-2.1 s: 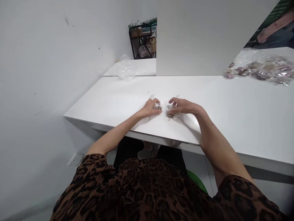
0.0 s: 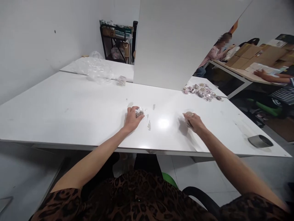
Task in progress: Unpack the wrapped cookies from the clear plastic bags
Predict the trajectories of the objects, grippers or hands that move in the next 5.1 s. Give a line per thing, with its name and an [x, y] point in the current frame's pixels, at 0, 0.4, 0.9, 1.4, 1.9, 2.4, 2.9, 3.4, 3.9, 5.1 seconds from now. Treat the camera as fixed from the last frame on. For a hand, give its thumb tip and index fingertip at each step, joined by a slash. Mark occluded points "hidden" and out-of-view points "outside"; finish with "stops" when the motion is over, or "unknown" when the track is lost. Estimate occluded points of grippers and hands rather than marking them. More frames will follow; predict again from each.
wrapped cookie: [139, 113] [139, 113] [148, 120] hidden hidden hidden hidden hidden hidden hidden
clear plastic bag: [121, 80] [121, 80] [121, 80] [121, 80] [121, 80] [121, 80] [129, 94] [140, 113] [134, 106] [133, 113]
left hand: [142, 116]/[139, 109] [142, 116]/[139, 109] [152, 127]/[149, 109] [154, 125]/[150, 108] [147, 116]/[146, 107] [140, 109]/[140, 103] [134, 106]/[133, 99] [132, 99]/[134, 102] [138, 105]/[134, 100] [126, 103]/[128, 99]

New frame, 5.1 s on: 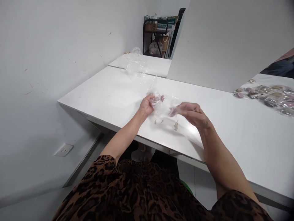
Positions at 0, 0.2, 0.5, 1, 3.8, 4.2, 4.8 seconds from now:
clear plastic bag: [162, 107] [162, 111] [166, 111] [168, 112] hidden [161, 40] [96, 85]
pink wrapped cookie: hidden hidden hidden [167, 110] [157, 116] stops
brown wrapped cookie: hidden hidden hidden [163, 101] hidden [164, 111] [171, 106]
left hand: [156, 96]/[158, 93] [158, 90]/[158, 93] [161, 91]/[164, 98] [157, 95]/[167, 96] [167, 89]/[158, 81] [137, 49]/[141, 43] [109, 85]/[110, 84]
right hand: [180, 112]/[174, 111] [181, 106]/[168, 110] [168, 106]/[170, 97] [183, 95]/[185, 99] unknown

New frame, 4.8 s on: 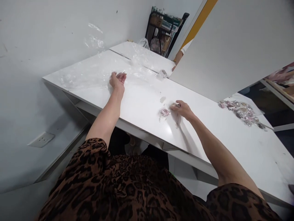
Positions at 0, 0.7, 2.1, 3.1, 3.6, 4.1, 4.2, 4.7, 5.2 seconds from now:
clear plastic bag: [103, 69] [103, 72] [157, 84] [147, 26] [150, 57] stops
brown wrapped cookie: [175, 106] [165, 111] hidden hidden hidden hidden hidden hidden hidden
clear plastic bag: [162, 75] [162, 75] [162, 75] [162, 75] [165, 74] [176, 90] [179, 94] [179, 96] [181, 103]
brown wrapped cookie: hidden hidden hidden hidden hidden hidden hidden [169, 95] [180, 98]
pink wrapped cookie: hidden hidden hidden hidden hidden hidden hidden [188, 99] [182, 100]
left hand: [114, 73]/[115, 72] [119, 72]/[119, 74] [162, 92]/[155, 97] [147, 33]/[146, 42] [164, 78]/[166, 74] [176, 85]/[173, 85] [175, 90]/[175, 89] [167, 88]/[173, 92] [179, 106]/[177, 104]
right hand: [170, 107]/[174, 105] [159, 115]/[163, 114] [165, 109]/[168, 98] [165, 105]/[161, 103] [163, 105]/[160, 104] [177, 97]/[178, 95] [179, 97]/[179, 94] [198, 93]/[190, 96] [206, 94]/[197, 95]

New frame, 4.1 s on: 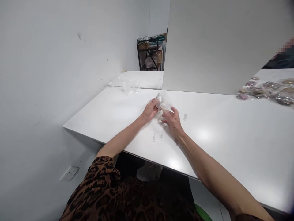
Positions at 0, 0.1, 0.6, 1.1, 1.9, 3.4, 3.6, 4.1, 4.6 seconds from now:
clear plastic bag: [163, 103] [166, 107] [168, 109] [172, 115] [165, 112] [168, 119] [166, 119] [164, 117] [160, 121]
brown wrapped cookie: hidden hidden [159, 109] [168, 111] [165, 104] [170, 110] [170, 107] [172, 106] [164, 110]
pink wrapped cookie: hidden hidden [178, 110] [171, 112] [162, 116] hidden hidden [171, 117] [166, 122]
left hand: [160, 99]/[158, 99] [161, 104]/[161, 103] [153, 104]/[162, 105] [168, 120]/[168, 117] [156, 105]/[159, 103] [161, 98]/[165, 97] [153, 99]/[156, 99] [158, 119]/[152, 109] [156, 108]/[154, 111]
right hand: [163, 111]/[169, 107] [164, 111]/[169, 106] [185, 100]/[180, 105] [198, 98]/[188, 101] [168, 112]/[172, 108] [172, 115]/[170, 108] [173, 114]/[173, 107] [176, 112]/[176, 106] [170, 118]/[170, 111]

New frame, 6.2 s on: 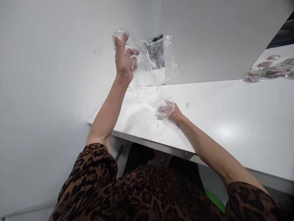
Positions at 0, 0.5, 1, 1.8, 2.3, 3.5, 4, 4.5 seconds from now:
clear plastic bag: [149, 71] [134, 89] [134, 106] [143, 118] [155, 139] [151, 116] [126, 76] [136, 80]
brown wrapped cookie: [163, 110] [163, 110] [159, 117] hidden hidden hidden hidden hidden
left hand: [109, 32]/[126, 35] [97, 63]/[114, 64] [111, 81]/[121, 83] [129, 97]/[133, 97] [156, 116]/[162, 111] [148, 117]/[152, 116] [125, 75]/[125, 76] [141, 87]/[139, 87]

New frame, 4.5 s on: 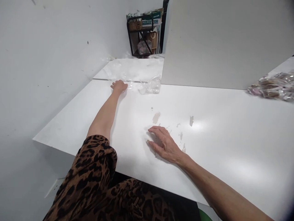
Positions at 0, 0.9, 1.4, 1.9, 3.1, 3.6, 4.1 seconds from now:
clear plastic bag: [151, 87] [152, 121] [155, 122] [157, 117] [171, 127] [165, 123] [152, 120]
left hand: [127, 83]/[125, 83] [149, 118]/[143, 126] [154, 114]/[149, 116] [143, 102]/[160, 108] [169, 128]/[171, 121] [161, 112]/[161, 117] [142, 106]/[148, 105]
right hand: [150, 143]/[147, 132] [161, 128]/[160, 112] [161, 126]/[160, 115] unknown

